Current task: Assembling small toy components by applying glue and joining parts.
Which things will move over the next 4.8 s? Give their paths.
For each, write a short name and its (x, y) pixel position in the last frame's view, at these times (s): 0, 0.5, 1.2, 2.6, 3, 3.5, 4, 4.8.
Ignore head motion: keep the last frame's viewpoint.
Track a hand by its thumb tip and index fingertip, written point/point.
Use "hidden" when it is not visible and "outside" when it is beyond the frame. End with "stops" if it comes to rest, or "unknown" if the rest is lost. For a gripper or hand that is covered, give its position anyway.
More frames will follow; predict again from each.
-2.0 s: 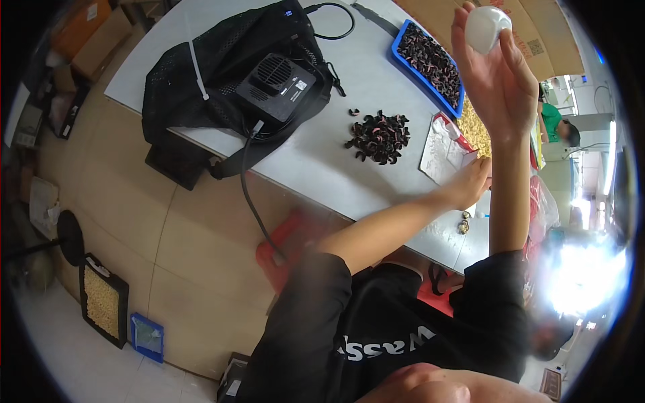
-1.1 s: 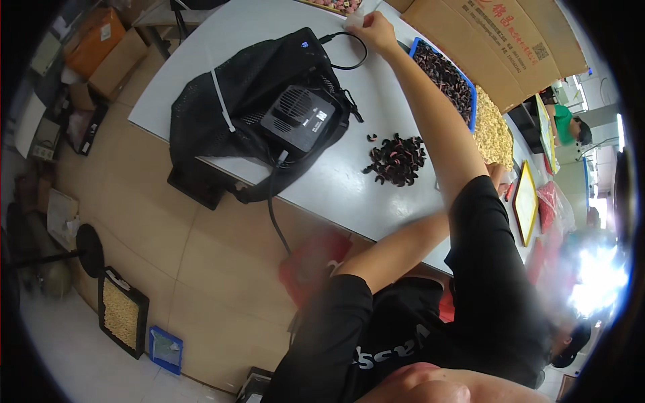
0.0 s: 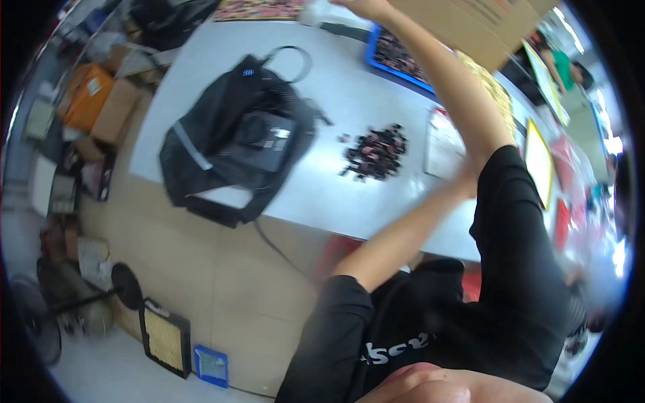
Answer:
translucent glue bottle with blue label: hidden (485, 151) (486, 179) (493, 204) (493, 198) (492, 191) stops
cap with blue needle tip: (511, 200) (511, 200) (510, 178) (515, 203) (516, 196) (515, 186) (517, 184) (519, 189)
left hand: (500, 164)/(497, 138) (491, 158)/(485, 147) (490, 189)/(490, 176) (496, 216)/(499, 205) (498, 208)/(500, 197) (499, 202)/(499, 190) (499, 201)/(500, 186) (499, 202)/(503, 187)
right hand: (343, 6)/outside (535, 192)/(539, 189) (509, 187)/(511, 173) (510, 208)/(514, 187) (508, 204)/(516, 177) (502, 197)/(510, 181) (503, 201)/(511, 179) (509, 202)/(515, 179)

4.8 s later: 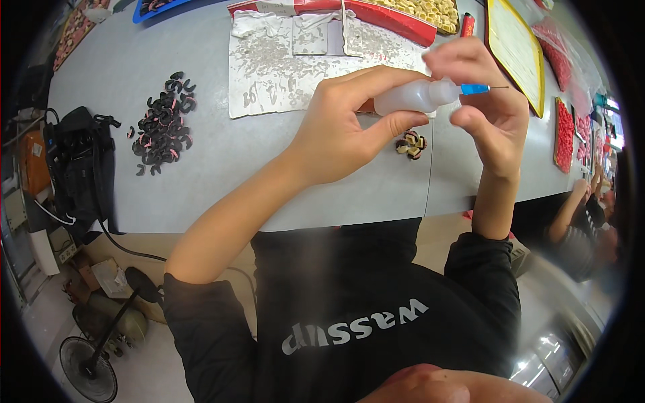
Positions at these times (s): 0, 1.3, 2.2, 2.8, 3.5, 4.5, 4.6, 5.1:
translucent glue bottle with blue label: (405, 99) (410, 110) (409, 100) (417, 102) (478, 47) (518, 126) (507, 120) (501, 83)
cap with blue needle tip: (465, 90) (471, 103) (472, 96) (477, 104) (518, 46) (559, 107) (552, 102) (544, 81)
left hand: (419, 121)/(425, 87) (420, 133)/(432, 95) (414, 121)/(422, 82) (408, 114)/(426, 76) (386, 100)/(387, 54) (366, 71)/(375, 65) stops
right hand: (436, 125)/(442, 68) (455, 128)/(443, 75) (431, 121)/(433, 82) (431, 117)/(438, 83) (475, 64)/(496, 44) (535, 130)/(511, 104) (523, 125)/(503, 104) (510, 91)/(511, 78)

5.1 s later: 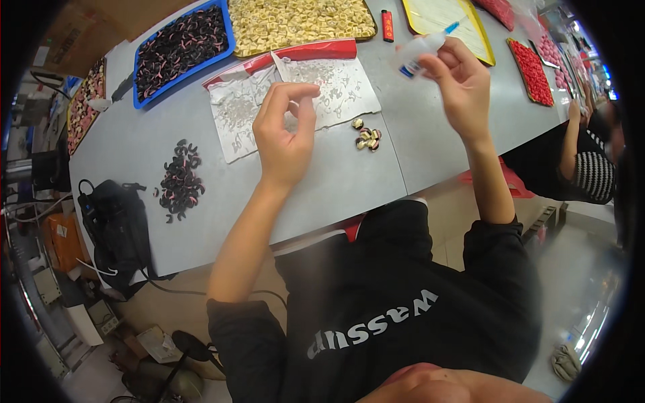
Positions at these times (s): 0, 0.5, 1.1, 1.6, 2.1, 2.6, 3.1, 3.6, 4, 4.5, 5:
translucent glue bottle with blue label: (414, 55) (474, 68) (428, 100) (428, 90) (411, 104) (406, 110) (442, 87) (418, 127) (415, 135) (387, 136) (376, 168)
cap with blue needle tip: (448, 30) (525, 54) (462, 84) (468, 70) (445, 80) (439, 78) (482, 78) (449, 104) (443, 113) (421, 98) (388, 126)
right hand: (422, 58)/(423, 46) (498, 82)/(477, 37) (468, 91)/(465, 77) (434, 93)/(436, 72) (416, 109)/(418, 90) (414, 111)/(411, 93) (443, 90)/(444, 74) (439, 119)/(433, 99) (424, 138)/(419, 122) (395, 137)/(399, 119) (424, 132)/(389, 111)

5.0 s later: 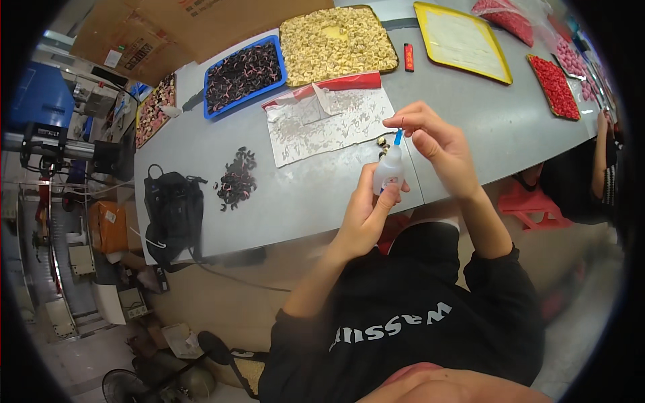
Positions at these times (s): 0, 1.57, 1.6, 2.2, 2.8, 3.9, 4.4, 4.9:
translucent glue bottle with blue label: (389, 174) (407, 168) (427, 150) (415, 178) (435, 142) (415, 115) (408, 98) (378, 78)
cap with blue needle tip: (397, 140) (430, 158) (454, 140) (440, 156) (464, 117) (424, 79) (386, 84) (364, 107)
black curved toy piece: hidden hidden hidden hidden hidden (349, 130) (359, 131) (363, 133)
left hand: (395, 185)/(395, 173) (308, 193)/(311, 186) (290, 195)/(292, 189) (230, 209)/(221, 204) (210, 208)/(202, 203) (352, 137)/(352, 116) (368, 139)/(350, 118) (368, 145)/(344, 119)
right hand: (412, 137)/(390, 125) (426, 153)/(422, 137) (430, 155)/(425, 139) (425, 180)/(414, 159) (449, 138)/(433, 123) (430, 106)/(409, 95) (406, 103)/(404, 85) (385, 60)/(374, 71)

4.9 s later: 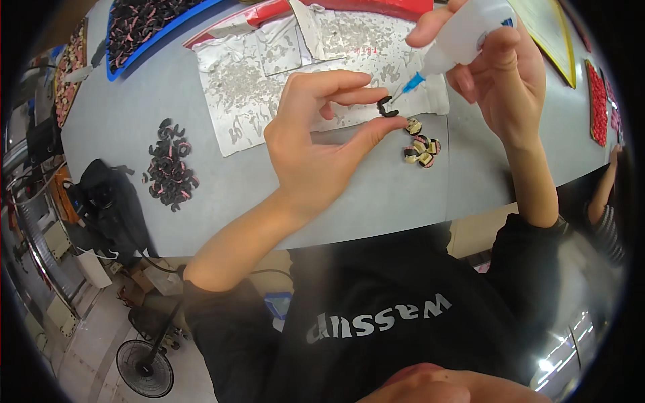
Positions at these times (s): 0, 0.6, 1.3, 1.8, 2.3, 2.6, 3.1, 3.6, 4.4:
translucent glue bottle with blue label: (470, 32) (470, 49) (469, 52) (479, 51) (478, 49) (483, 45) (478, 50) (480, 51) (488, 50)
cap with blue needle tip: (416, 80) (415, 98) (413, 100) (422, 99) (421, 92) (426, 89) (419, 90) (423, 90) (433, 86)
black curved toy piece: (385, 107) (389, 115) (389, 116) (389, 118) (390, 120) (389, 127) stops
left hand: (387, 123)/(355, 77) (381, 130)/(359, 86) (379, 129)/(361, 87) (381, 133)/(360, 89) (381, 134)/(359, 91) (380, 142)/(360, 101) stops
right hand: (524, 21)/(450, 5) (517, 45)/(457, 28) (507, 50)/(457, 23) (502, 73)/(456, 52) (524, 46)/(461, 23) (533, 33)/(457, 24) (530, 54)/(450, 20) (529, 46)/(455, 19) (536, 48)/(473, 23)

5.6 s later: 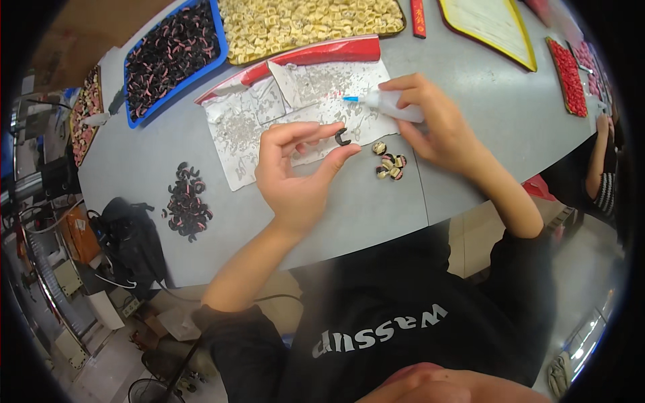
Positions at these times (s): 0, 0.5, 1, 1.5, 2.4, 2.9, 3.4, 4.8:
black curved toy piece: (341, 137) (336, 129) (350, 147) (364, 172) (374, 171) (374, 169) (351, 143) (346, 149)
handful of cream toy pieces: hidden hidden hidden hidden (459, 83) (460, 79) hidden (445, 86)
cream toy head piece: hidden hidden hidden hidden hidden hidden (410, 74) (367, 130)
left hand: (355, 150)/(312, 128) (350, 141)/(310, 123) (361, 156)/(321, 143) (371, 178)/(342, 173) (384, 189)/(350, 156) (386, 186)/(355, 157) (367, 158)/(326, 136) (353, 159)/(319, 146)
right hand: (406, 119)/(406, 103) outside outside outside (441, 78)/(440, 70) (448, 82)/(445, 61) (410, 98)/(418, 79) (378, 142)/(371, 123)

